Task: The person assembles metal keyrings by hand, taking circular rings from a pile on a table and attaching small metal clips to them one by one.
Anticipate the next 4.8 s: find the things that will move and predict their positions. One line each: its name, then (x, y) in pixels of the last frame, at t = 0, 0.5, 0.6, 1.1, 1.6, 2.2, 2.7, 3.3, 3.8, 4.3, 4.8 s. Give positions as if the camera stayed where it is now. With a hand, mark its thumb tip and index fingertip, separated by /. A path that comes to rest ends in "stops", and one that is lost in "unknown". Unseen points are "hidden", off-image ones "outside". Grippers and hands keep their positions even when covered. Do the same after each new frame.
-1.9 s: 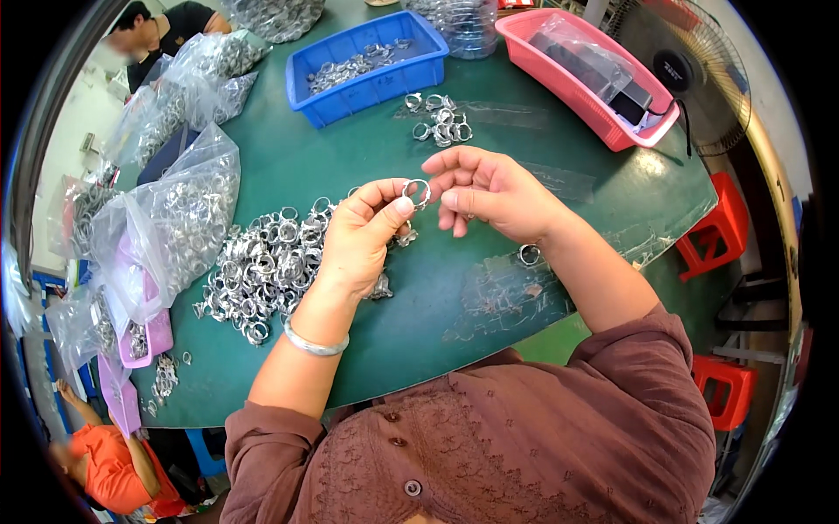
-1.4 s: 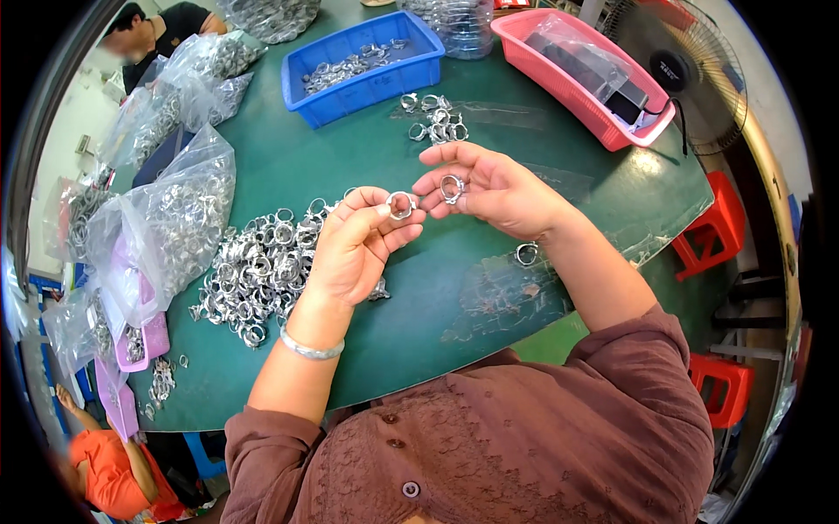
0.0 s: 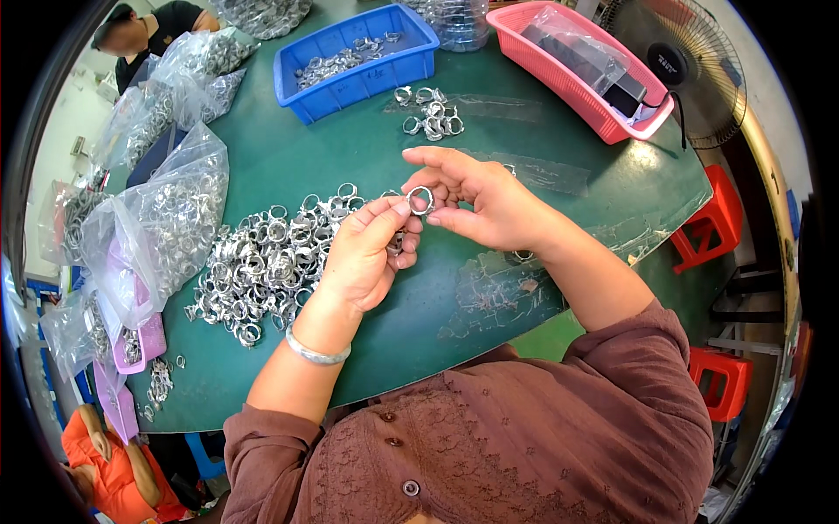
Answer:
silver metal ring: (419, 200) (418, 203) (420, 203) (421, 203) (405, 224) hidden hidden hidden hidden hidden hidden
silver metal ring: hidden hidden hidden hidden (498, 194) (495, 194) (426, 247) (415, 252) (416, 269) (417, 264) (422, 272)
left hand: (403, 202)/(414, 208) (405, 200)/(417, 209) (407, 203)/(418, 210) (410, 206)/(419, 203) (403, 225)/(397, 221) (391, 240)/(397, 208) (423, 260)/(429, 227) (417, 265)/(421, 222) (408, 260)/(421, 240) (417, 271)/(407, 212) (428, 293)/(393, 200)
right hand: (438, 213)/(410, 155) (433, 217)/(408, 158) (434, 214)/(408, 157) (437, 210)/(408, 155) (501, 164)/(488, 137) (509, 193)/(504, 182) (438, 253)/(430, 248) (435, 250)/(428, 248) (438, 272)/(440, 260) (445, 268)/(448, 255) (444, 268)/(449, 255)

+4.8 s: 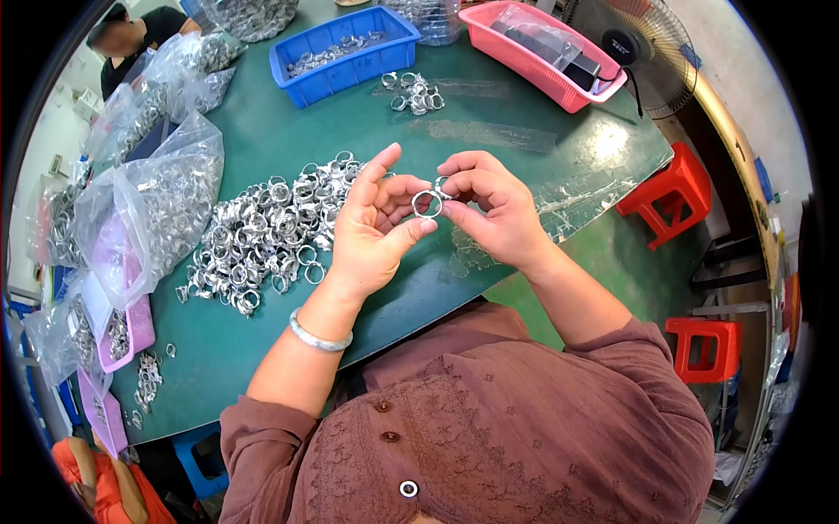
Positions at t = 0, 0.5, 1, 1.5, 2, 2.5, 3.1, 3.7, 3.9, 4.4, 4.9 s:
silver metal ring: (426, 204) (423, 203) (425, 202) (429, 209) (421, 212) (424, 215) (419, 208) (401, 204) (403, 206) (412, 200) (420, 203)
silver metal ring: (442, 187) (445, 188) (446, 191) (441, 193) (437, 193) (433, 194) (440, 198) (446, 201) (448, 203) (451, 195) (460, 195)
left hand: (432, 226)/(395, 147) (431, 224)/(392, 148) (425, 222)/(397, 153) (426, 227)/(420, 178) (435, 232)/(418, 200) (437, 230)/(421, 204) (430, 221)/(412, 199) (411, 213)/(400, 186) (410, 216)/(402, 189) (423, 214)/(413, 182) (429, 219)/(421, 190)
right hand: (443, 206)/(447, 193) (449, 204)/(448, 191) (451, 208)/(448, 196) (443, 215)/(449, 205) (440, 207)/(441, 203) (439, 206)/(438, 203) (442, 201)/(432, 194) (430, 209)/(424, 202) (425, 217)/(419, 203) (445, 204)/(431, 183) (438, 204)/(432, 198)

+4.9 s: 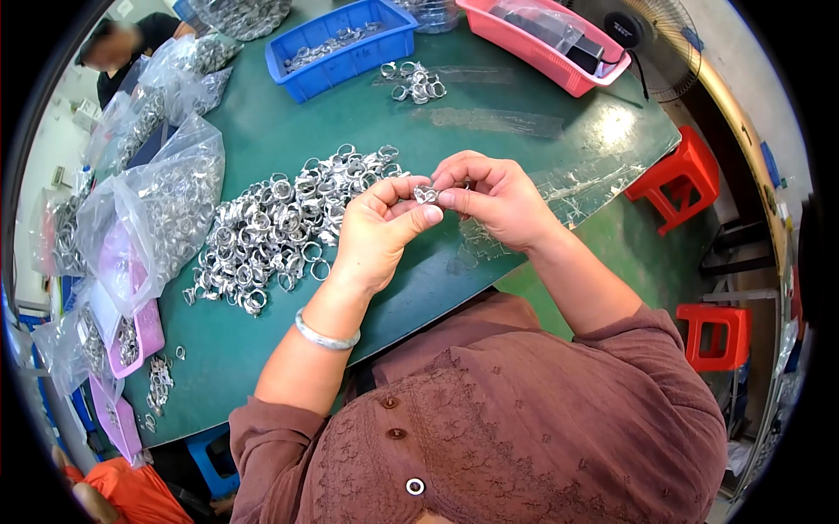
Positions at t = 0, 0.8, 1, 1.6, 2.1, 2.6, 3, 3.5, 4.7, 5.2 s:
silver metal ring: (425, 194) (409, 223) (406, 236) (406, 236) (405, 237) (406, 230) (411, 231) (410, 225) (402, 221) hidden
silver metal ring: (465, 185) (446, 182) (441, 190) (438, 193) (433, 196) (411, 204) (414, 225) hidden hidden hidden
silver metal ring: (518, 177) (518, 177) (518, 177) (518, 177) (518, 177) (518, 177) (515, 184) (445, 198) (401, 187) hidden
small bunch of silver rings: (416, 83) (416, 83) (416, 83) (416, 83) (416, 83) (416, 83) (416, 83) (416, 83) (416, 83) (421, 98)
left hand: (435, 210)/(426, 181) (413, 192)/(422, 195) (421, 191)/(428, 203) (413, 190)/(433, 198) (414, 193)/(432, 199) (406, 196)/(426, 192) (411, 201)/(431, 203) (455, 223)/(444, 206) (399, 195)/(409, 170) (366, 189)/(365, 171)
right hand: (443, 195)/(437, 189) (455, 195)/(441, 141) (451, 207)/(438, 145) (448, 208)/(436, 149) (444, 211)/(432, 152) (510, 161)/(498, 131) (520, 188)/(514, 171) (459, 202)/(454, 192) (422, 95)/(420, 53) (417, 112)/(418, 97)

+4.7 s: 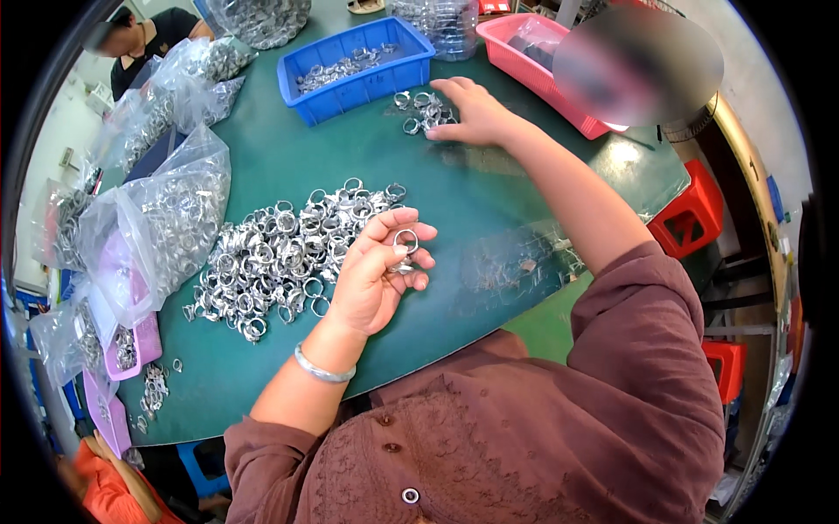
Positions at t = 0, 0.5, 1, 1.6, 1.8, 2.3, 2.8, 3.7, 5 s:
small bunch of silver rings: (427, 114) (433, 132) (427, 132) (460, 191) (480, 200) (492, 200) stops
silver metal ring: hidden hidden hidden hidden (448, 188) (440, 213) (434, 224) (428, 217) (424, 223)
silver metal ring: hidden hidden hidden hidden hidden (466, 186) (457, 192) (459, 199) (459, 207)
left hand: (403, 242)/(414, 215) (370, 229)/(370, 210) (381, 229)/(371, 201) (387, 237)/(379, 212) (424, 233)/(414, 203) (453, 226)/(442, 199) (453, 243)/(433, 211) (432, 225)/(430, 198) (434, 235)/(420, 188)
right hand: (433, 129)/(434, 84) (427, 146)/(429, 129) (425, 144)/(420, 125) (456, 197)/(452, 184) (458, 200)/(455, 185) (464, 207)/(454, 185) (467, 207)/(452, 178) (468, 216)/(453, 187) (467, 223)/(443, 200)

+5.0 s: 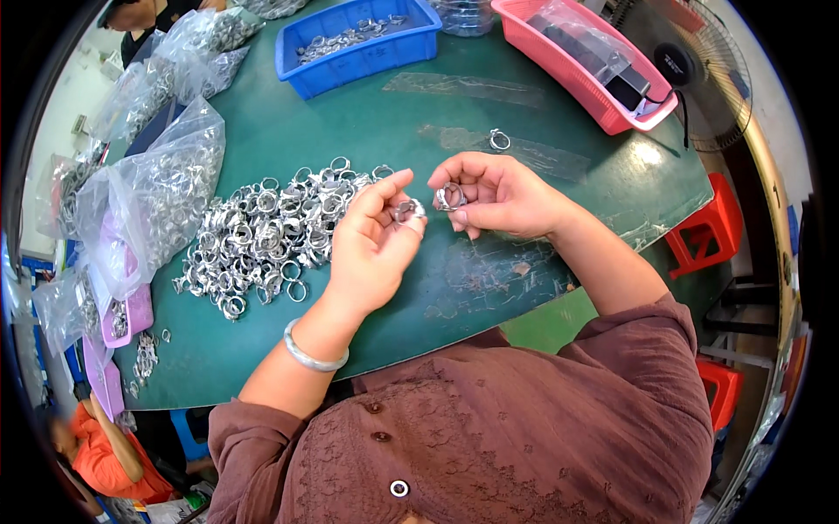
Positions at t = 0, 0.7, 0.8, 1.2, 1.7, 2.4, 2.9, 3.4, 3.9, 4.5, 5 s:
silver metal ring: (408, 211) (407, 225) (404, 226) (400, 236) (411, 228) (415, 237) (410, 235) (405, 233) (399, 230) hidden hidden
silver metal ring: (450, 196) (440, 206) (438, 207) (437, 210) (397, 206) (404, 212) (408, 216) (401, 233) (377, 206) hidden hidden
silver metal ring: hidden hidden hidden hidden hidden (459, 175) (445, 192) (449, 210) (397, 179) (397, 203) (398, 221)
silver metal ring: hidden hidden hidden hidden hidden hidden hidden hidden hidden (450, 215) (425, 200)
left hand: (418, 226)/(408, 172) (438, 228)/(437, 189) (434, 227)/(435, 190) (432, 227)/(431, 196) (392, 207)/(406, 187) (425, 205)/(431, 180) (446, 213)/(437, 178) (445, 230)/(449, 184) (404, 193)/(407, 163) (455, 229)/(453, 196) (437, 218)/(426, 190)
right hand: (457, 216)/(433, 188) (457, 223)/(427, 168) (456, 220)/(427, 166) (483, 168)/(463, 143) (481, 186)/(464, 175) (470, 168)/(466, 171) (461, 178)/(450, 181) (479, 167)/(468, 155) (482, 208)/(468, 190) (469, 219)/(460, 208) (477, 303)/(464, 283)

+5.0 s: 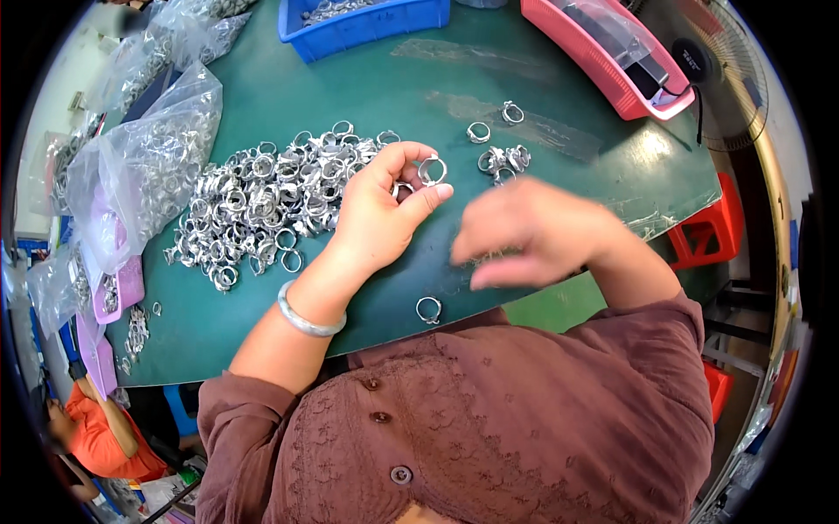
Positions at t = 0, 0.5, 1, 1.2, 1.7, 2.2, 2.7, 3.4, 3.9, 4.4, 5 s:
silver metal ring: (478, 131) (478, 131) (478, 131) (478, 131) (474, 134) (440, 133) (423, 149) (428, 154) (416, 151) (400, 195) hidden
silver metal ring: (429, 309) (441, 308) (479, 242) (454, 219) hidden hidden hidden hidden hidden hidden hidden
silver metal ring: (431, 170) (436, 183) (433, 177) (427, 182) (411, 214) hidden hidden hidden hidden hidden hidden
silver metal ring: (513, 113) (513, 113) (513, 113) (513, 113) (513, 113) (513, 113) (513, 113) (513, 113) (509, 113) (507, 113) (445, 141)
left hand: (444, 190)/(433, 160) (444, 200)/(432, 162) (440, 194)/(432, 160) (422, 171)/(445, 165) (418, 172)/(435, 177) (430, 174)/(425, 148) (425, 172)/(413, 134) (422, 179)/(417, 136) (418, 183)/(412, 138) (382, 158)/(409, 155) (423, 165)/(431, 159)
right hand: (483, 282)/(470, 260) (458, 311)/(455, 298) (488, 259)/(470, 233) (467, 241)/(456, 204) (479, 143)/(466, 122) (455, 119)/(442, 119) (443, 135)/(424, 131) (447, 143)/(428, 134) (489, 93)/(468, 76) (509, 125)/(509, 104) (461, 156)/(445, 122)

